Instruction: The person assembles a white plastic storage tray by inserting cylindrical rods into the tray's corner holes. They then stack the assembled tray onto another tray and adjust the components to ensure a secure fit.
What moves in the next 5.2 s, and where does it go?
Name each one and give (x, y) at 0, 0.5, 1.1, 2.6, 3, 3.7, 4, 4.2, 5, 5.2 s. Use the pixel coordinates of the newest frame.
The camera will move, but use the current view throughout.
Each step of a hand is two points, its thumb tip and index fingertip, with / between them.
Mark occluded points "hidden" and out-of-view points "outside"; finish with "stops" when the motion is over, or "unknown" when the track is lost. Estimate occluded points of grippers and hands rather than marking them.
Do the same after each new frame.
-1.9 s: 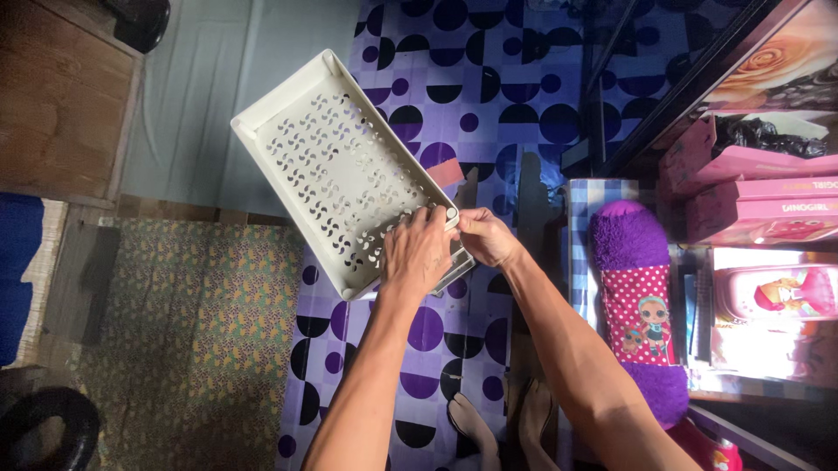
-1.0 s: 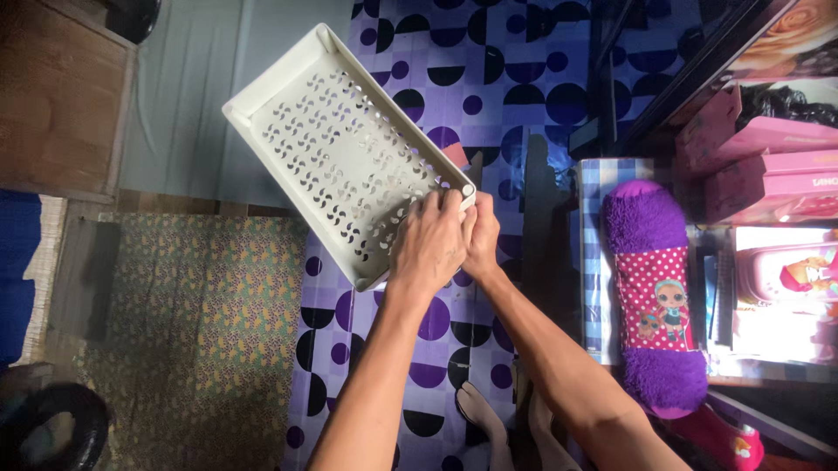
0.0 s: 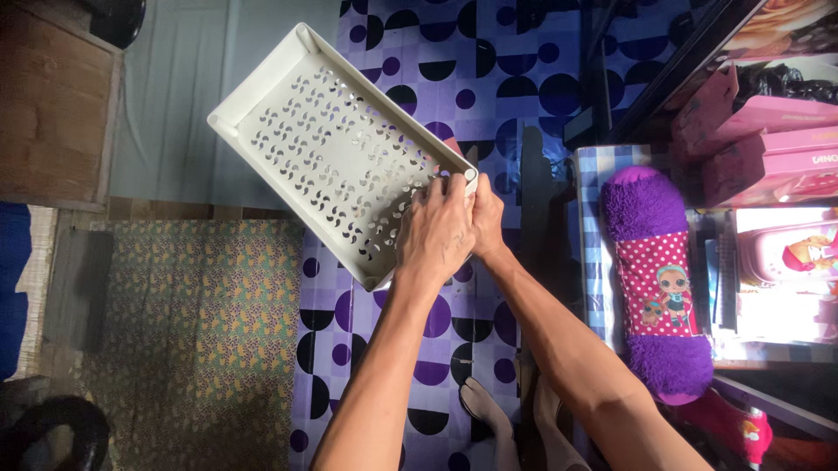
left hand: (471, 201)/(456, 190) (470, 201)/(457, 190) (468, 197)/(454, 191) (468, 215)/(450, 196) (465, 217)/(451, 197) (466, 215)/(454, 203) (468, 216)/(459, 203) (467, 216)/(456, 213) stops
right hand: (458, 189)/(465, 187) (471, 190)/(462, 180) (467, 187)/(462, 184) (462, 192)/(458, 206) (460, 193)/(460, 207) (483, 203)/(465, 204) (483, 202)/(462, 205) (482, 201)/(458, 206) (481, 201)/(454, 203) (478, 201)/(451, 205)

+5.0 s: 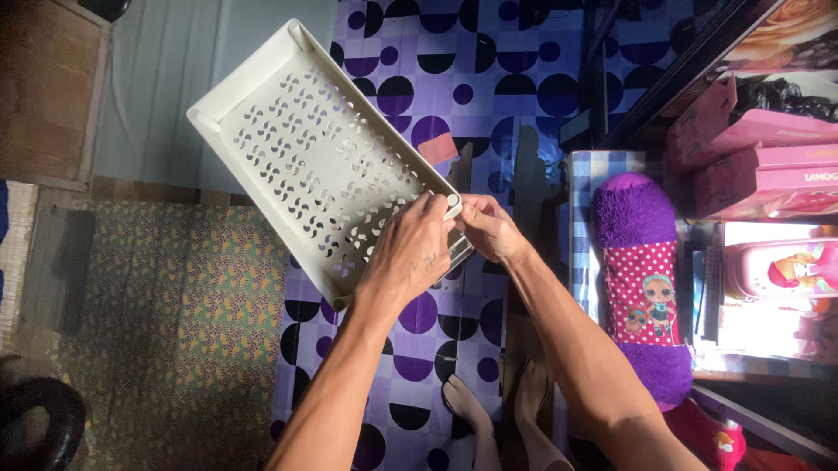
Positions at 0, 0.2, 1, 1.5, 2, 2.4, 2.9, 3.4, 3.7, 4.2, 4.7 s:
white plastic tiered tray rack: (326, 165) (326, 166) (321, 169) (345, 197) (347, 211) (355, 217) (373, 219) (355, 228) (346, 232) (316, 216) (310, 209)
left hand: (446, 222)/(440, 222) (445, 220)/(439, 219) (431, 233)/(440, 212) (416, 291)/(429, 282) (441, 284)/(417, 257) (395, 322)/(398, 288) (367, 300)/(363, 288) (407, 264)/(401, 256) (463, 232)/(451, 227) (446, 230)/(438, 226) (455, 231)/(441, 221)
right hand: (464, 207)/(438, 210) (461, 207)/(435, 211) (470, 182)/(443, 203) (401, 174)/(403, 189) (403, 176)/(397, 198) (416, 177)/(406, 192) (455, 197)/(440, 204) (502, 182)/(492, 205) (492, 196)/(475, 193) (479, 194)/(444, 215) (466, 205)/(452, 222)

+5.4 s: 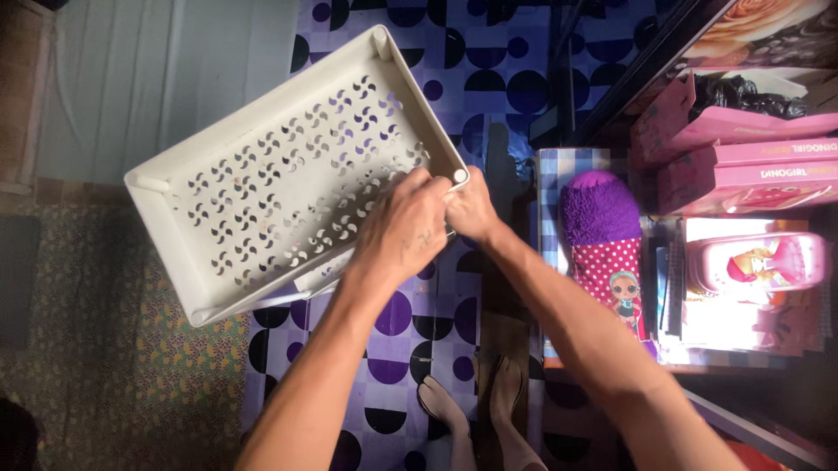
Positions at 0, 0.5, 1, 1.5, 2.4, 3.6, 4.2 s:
white plastic tiered tray rack: (299, 181) (299, 180) (298, 181) (288, 184) (283, 195) (328, 215) (332, 208)
left hand: (436, 205)/(443, 195) (447, 198)/(445, 191) (438, 202)/(438, 195) (434, 197)/(433, 195) (434, 203)/(431, 205) (405, 226)/(424, 218) (396, 226)/(418, 220)
right hand: (427, 189)/(429, 186) (436, 199)/(433, 191) (433, 178)/(438, 185) (427, 178)/(432, 185) (459, 179)/(435, 194) (402, 118)/(397, 105) (397, 121)/(401, 92)

